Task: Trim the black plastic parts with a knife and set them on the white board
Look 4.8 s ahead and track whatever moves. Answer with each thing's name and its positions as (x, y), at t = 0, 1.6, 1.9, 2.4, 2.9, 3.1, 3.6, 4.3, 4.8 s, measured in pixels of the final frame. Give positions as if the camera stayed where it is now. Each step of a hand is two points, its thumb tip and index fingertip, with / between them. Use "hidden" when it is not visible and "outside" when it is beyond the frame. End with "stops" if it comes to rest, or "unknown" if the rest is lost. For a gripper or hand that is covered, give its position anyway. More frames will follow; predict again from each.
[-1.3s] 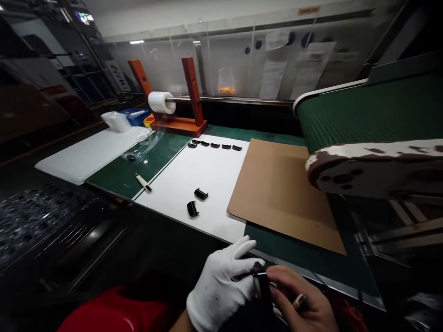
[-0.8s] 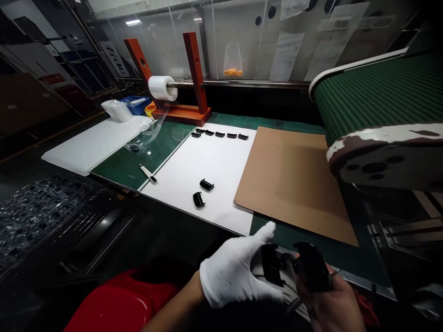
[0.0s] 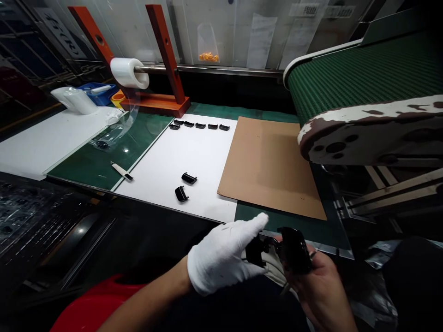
glossy black plastic part: (255, 251) (246, 250) (249, 265) (239, 184) (241, 179) stops
glossy black plastic part: (295, 250) (278, 248) (272, 263) (269, 249) (266, 236) (259, 249) (245, 255) (233, 283) (245, 267)
black plastic sprue: (273, 245) (262, 247) (260, 260) (267, 257) (274, 254) (277, 253) (261, 255) (247, 288) (265, 265)
white-handled trimming knife: (298, 273) (296, 257) (294, 281) (294, 268) (293, 256) (293, 251) (289, 270) (266, 274) (379, 309)
left hand: (268, 270)/(271, 217) (261, 264)/(268, 238) (255, 277)/(259, 264) (244, 196)/(247, 181) (269, 275)/(267, 204) (271, 273)/(280, 219) (255, 272)/(261, 226) (239, 313)/(236, 256) (236, 265)/(252, 250)
right hand: (285, 257)/(275, 242) (270, 249)/(270, 261) (261, 261)/(265, 277) unknown

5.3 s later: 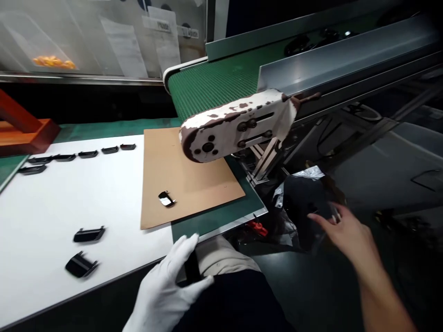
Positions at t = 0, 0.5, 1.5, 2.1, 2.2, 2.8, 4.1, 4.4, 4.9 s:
glossy black plastic part: (192, 266) (183, 287) (178, 300) (184, 291) (185, 289) (188, 282) (177, 292) (167, 292) (168, 305)
white-handled trimming knife: (334, 219) (224, 272) hidden hidden hidden hidden hidden (213, 271) hidden
left hand: (204, 271)/(196, 237) (226, 293)/(192, 233) (224, 311)/(190, 240) (224, 296)/(191, 239) (222, 295)/(189, 240) (220, 288)/(190, 237) (207, 280)/(182, 241) (201, 281)/(176, 242) (210, 302)/(178, 245)
right hand: (313, 215)/(328, 209) (220, 266)/(222, 284) outside/(208, 275) outside/(211, 273) outside/(211, 275) (196, 323)/(215, 280) unknown

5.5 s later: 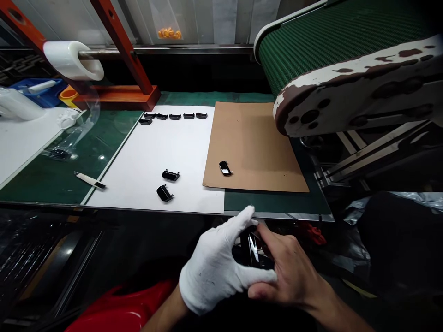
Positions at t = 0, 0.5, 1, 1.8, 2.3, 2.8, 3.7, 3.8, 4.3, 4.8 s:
glossy black plastic part: (225, 169) (225, 169) (225, 169) (225, 169) (226, 167) (232, 180) (265, 230) (271, 233) stops
glossy black plastic part: (254, 249) (250, 241) (240, 232) (194, 190) stops
white-handled trimming knife: hidden hidden hidden (241, 259) (261, 242) (287, 218) hidden hidden hidden hidden
left hand: (271, 273)/(250, 205) (268, 267)/(247, 203) (259, 255)/(241, 201) (200, 199)/(192, 176) (231, 177)/(228, 152) (239, 194)/(228, 153) (279, 258)/(266, 181) (286, 264)/(276, 183) (284, 262)/(282, 188) (287, 262)/(279, 188)
right hand: (249, 298)/(248, 241) (248, 287)/(248, 242) (242, 273)/(253, 260) (240, 239)/(229, 256) (260, 229)/(250, 236) (279, 217)/(270, 220) (259, 271)/(283, 234) (263, 283)/(288, 237) (266, 286)/(285, 237) (267, 280)/(282, 230)

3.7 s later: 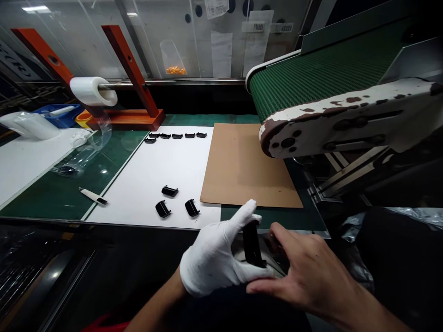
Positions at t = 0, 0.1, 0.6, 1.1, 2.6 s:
glossy black plastic part: (253, 244) (257, 248) (259, 251) (259, 249) (253, 241)
left hand: (269, 275)/(253, 199) (275, 280)/(260, 201) (273, 279)/(266, 205) (275, 278)/(264, 206) (268, 267)/(254, 201)
right hand: (247, 287)/(273, 251) (251, 298)/(277, 253) (252, 301)/(274, 254) (254, 295)/(273, 247) (261, 289)/(277, 259)

